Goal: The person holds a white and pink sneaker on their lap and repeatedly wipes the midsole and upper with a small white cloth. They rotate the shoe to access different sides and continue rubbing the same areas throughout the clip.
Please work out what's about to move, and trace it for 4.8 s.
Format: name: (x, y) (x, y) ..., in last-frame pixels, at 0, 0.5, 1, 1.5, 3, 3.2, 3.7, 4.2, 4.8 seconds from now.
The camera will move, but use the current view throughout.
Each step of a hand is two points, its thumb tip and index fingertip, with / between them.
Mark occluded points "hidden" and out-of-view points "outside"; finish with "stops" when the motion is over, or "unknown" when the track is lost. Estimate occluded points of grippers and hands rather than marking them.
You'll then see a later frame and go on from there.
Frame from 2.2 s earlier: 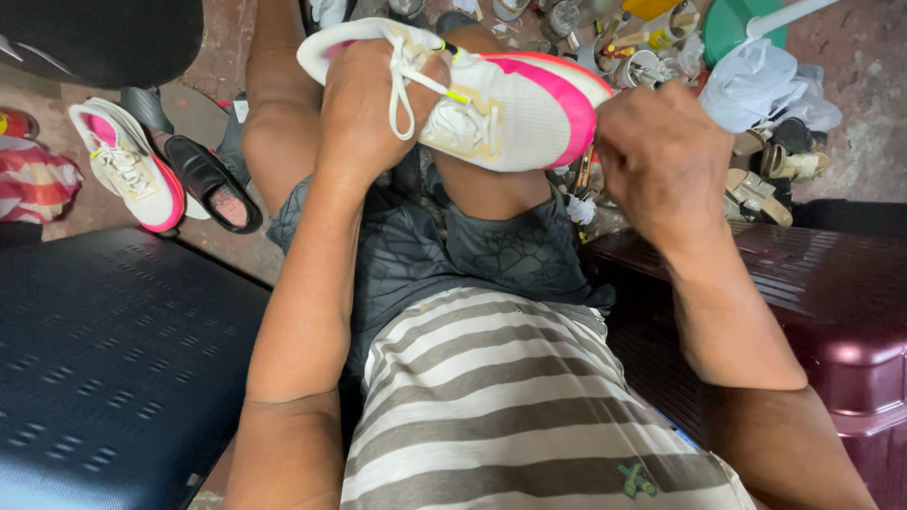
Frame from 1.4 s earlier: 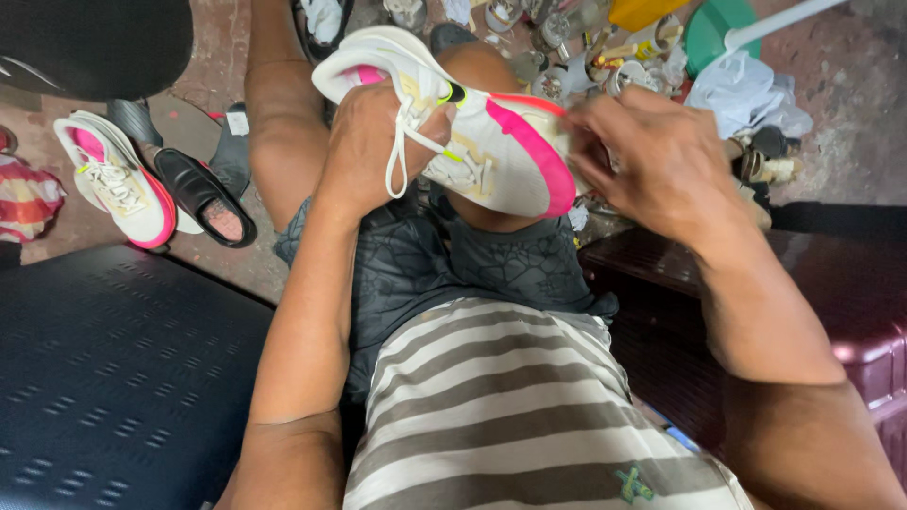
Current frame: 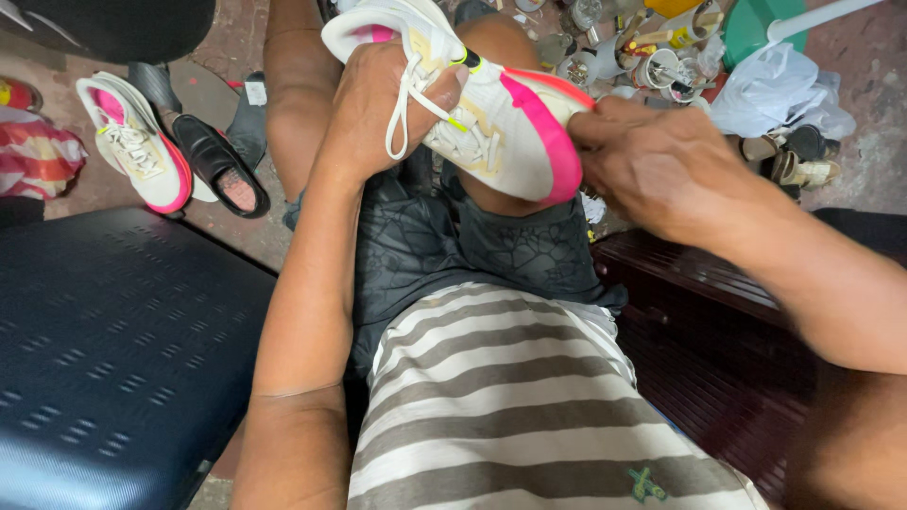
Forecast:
white and pink sneaker: (468, 113) (469, 112) (470, 114) (466, 106) (474, 104) (471, 103) (469, 99) (470, 100) (476, 95)
small white cloth: hidden hidden hidden hidden (552, 129) (555, 151) (555, 158) (540, 167) (552, 138)
left hand: (458, 79)/(445, 73) (454, 83)/(440, 82) (456, 95)/(440, 92) (454, 91)/(442, 86) (467, 80)/(452, 91) (468, 73)/(448, 88) (467, 62)/(445, 84) (466, 55)/(444, 77) (462, 47)/(449, 65)
right hand: (590, 174)/(578, 161) (595, 167)/(585, 158) (569, 111)/(563, 107) (538, 104)/(544, 101) (567, 136)/(566, 123) (567, 157)/(561, 139) (560, 162)/(560, 144) (557, 173)/(553, 157) (553, 157)/(561, 158)

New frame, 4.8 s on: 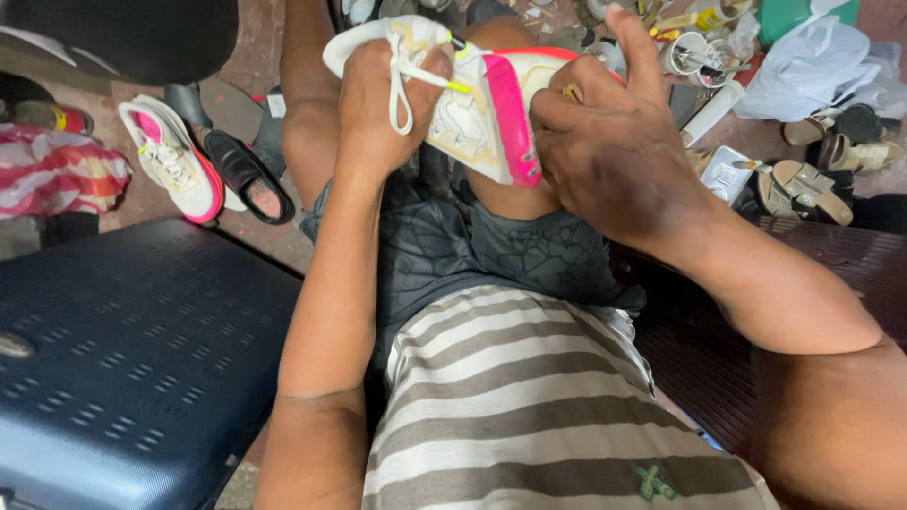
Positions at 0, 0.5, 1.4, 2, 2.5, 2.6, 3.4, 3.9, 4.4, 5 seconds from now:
white and pink sneaker: (461, 102) (446, 113) (238, 188) (304, 216) (291, 203) (283, 190) (225, 85) (250, 55) (250, 55) (242, 58)
small white cloth: (534, 142) (543, 117) (479, 93) (420, 120) (419, 116) (414, 118) (404, 127) (414, 119) (432, 125) (426, 122)
left hand: (446, 55)/(436, 72) (435, 68)/(429, 83) (226, 201)/(235, 193) (289, 223)/(301, 220) (277, 202)/(286, 208) (265, 195)/(273, 199) (266, 86)/(264, 81) (345, 65)/(328, 53) (254, 105)/(270, 106) (252, 71)/(272, 89)
right hand: (543, 159)/(550, 159) (568, 116)/(563, 116) (480, 90)/(484, 87) (424, 121)/(426, 112) (423, 114)/(415, 103) (419, 116)/(411, 107) (409, 127)/(400, 115) (425, 119)/(420, 109) (443, 126)/(434, 116) (437, 128)/(427, 112)

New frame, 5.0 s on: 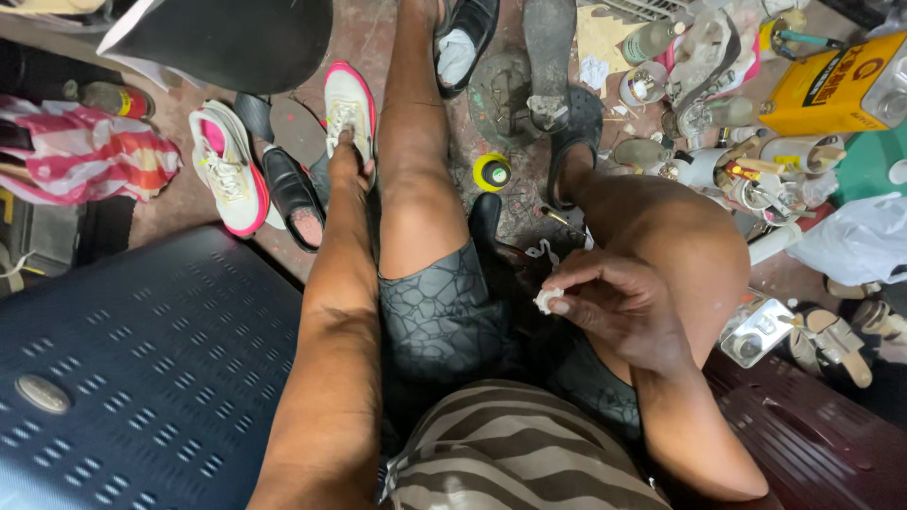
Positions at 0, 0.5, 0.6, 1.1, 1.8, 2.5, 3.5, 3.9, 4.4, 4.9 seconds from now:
white and pink sneaker: (349, 116) (362, 109) (360, 110) (351, 114) (508, 486) outside outside (652, 509) outside outside
small white cloth: (548, 299) (527, 299) (528, 299) (552, 294) (584, 370) (758, 416) (671, 441) (639, 417) (642, 425) (654, 431)
left hand: (344, 109)/(355, 124) (340, 119)/(354, 115) (350, 117)/(354, 112) (323, 125)/(328, 110) (379, 456)/(439, 332) outside (643, 436)/(633, 372) (647, 431)/(621, 369) (646, 431)/(626, 369) (659, 433)/(642, 370)
right hand: (558, 308)/(554, 292) (532, 309)/(529, 293) (533, 305)/(530, 291) (558, 300)/(555, 285) (588, 369)/(597, 369) (747, 414)/(771, 405) (664, 437)/(683, 433) (648, 416)/(656, 405) (659, 433)/(661, 426) (666, 435)/(663, 427)

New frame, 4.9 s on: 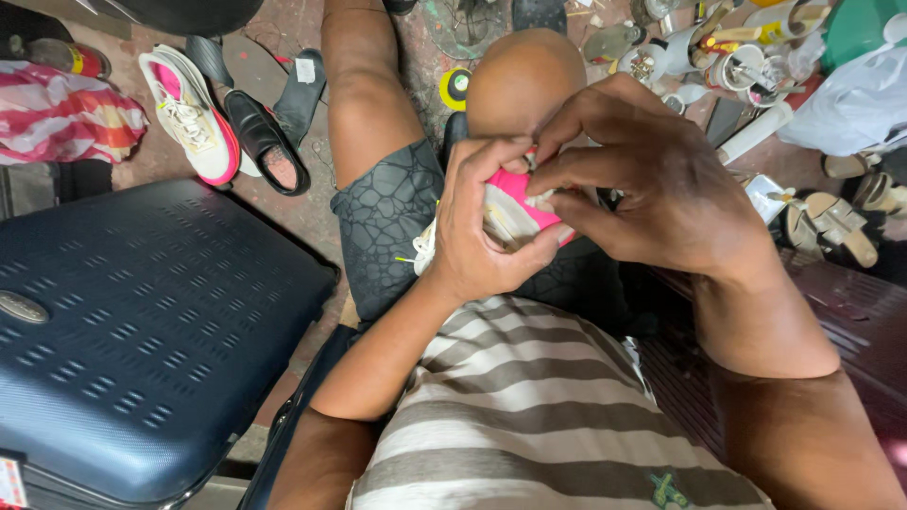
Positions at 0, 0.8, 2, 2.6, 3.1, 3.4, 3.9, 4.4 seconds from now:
white and pink sneaker: (507, 213) (523, 210) (514, 218) (513, 219) (517, 222) (526, 232) (542, 242) (535, 235)
small white cloth: (540, 200) (545, 180) (607, 149) (597, 161) (588, 170) (655, 200) (599, 208) hidden
left hand: (567, 227)/(517, 138) (576, 226)/(532, 133) (576, 135)/(595, 130) (567, 137)/(591, 130) (581, 156)/(579, 155) (570, 178)/(571, 180) (568, 198)/(567, 196) (568, 179)/(567, 180)
right hand: (557, 207)/(543, 188) (558, 187)/(548, 170) (609, 154)/(611, 139) (617, 156)/(599, 132) (609, 173)/(606, 162) (646, 198)/(660, 186) (601, 226)/(608, 215) (598, 203)/(584, 184)

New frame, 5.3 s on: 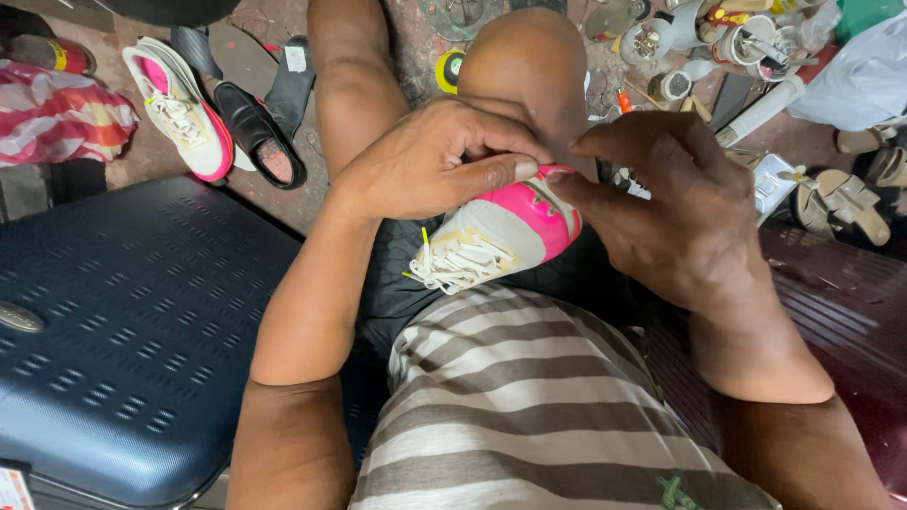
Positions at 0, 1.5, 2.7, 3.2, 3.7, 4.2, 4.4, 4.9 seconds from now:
white and pink sneaker: (496, 234) (492, 235) (491, 224) (488, 207) (351, 102) (259, 130) (291, 145) (309, 177)
small white cloth: hidden (539, 171) (561, 146) (606, 117) (631, 66) (498, 59) (490, 50) (442, 103)
left hand: (523, 171)/(547, 161) (511, 165)/(541, 153) (521, 147)/(547, 136) (415, 268)/(417, 197) (317, 204)/(324, 184) (254, 165)/(242, 163) (280, 170)/(262, 165) (376, 136)/(361, 108)
right hand: (577, 185)/(565, 181) (556, 162)/(554, 154) (595, 159)/(598, 148) (618, 116)/(625, 106) (634, 66)/(642, 58) (506, 54)/(508, 46) (499, 47)/(514, 31) (464, 99)/(457, 84)

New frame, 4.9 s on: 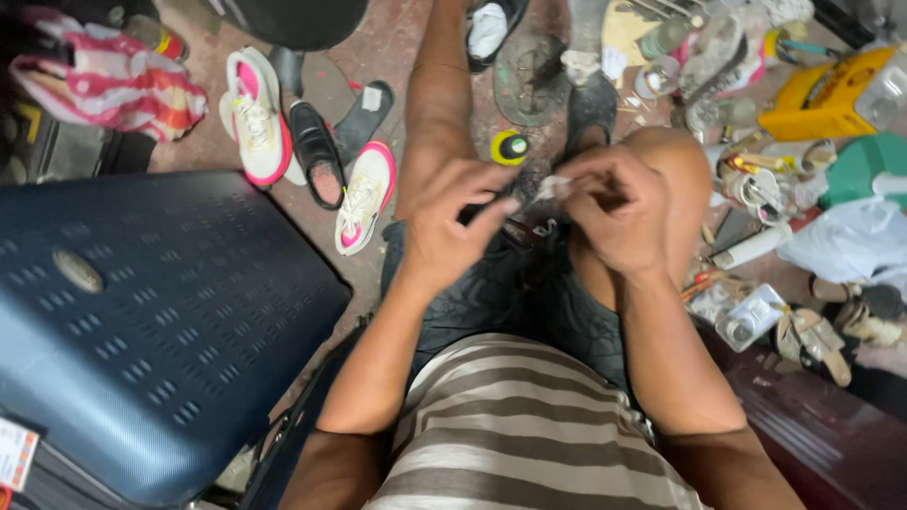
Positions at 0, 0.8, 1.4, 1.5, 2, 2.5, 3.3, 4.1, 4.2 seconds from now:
small white cloth: (553, 188) (559, 209) (563, 209) (567, 211) (582, 220) (732, 179) (679, 198) (664, 183) (666, 185)
clear glass bottle: (660, 147) (660, 147) (660, 147) (660, 147) (660, 147) (660, 147) (660, 147) (632, 137) (639, 127)
left hand: (495, 200)/(493, 175) (561, 221)/(557, 207) (551, 233)/(553, 219) (552, 232)/(556, 217) (560, 237)/(564, 227) (542, 193)/(533, 180) (609, 164)/(604, 153) (616, 174)/(613, 139) (627, 166)/(617, 128)
right hand: (571, 191)/(572, 178) (555, 210)/(549, 201) (564, 201)/(559, 192) (568, 197)/(562, 189) (591, 209)/(592, 202) (733, 182)/(732, 184) (681, 196)/(679, 193) (668, 187)/(668, 186) (672, 185)/(671, 182)

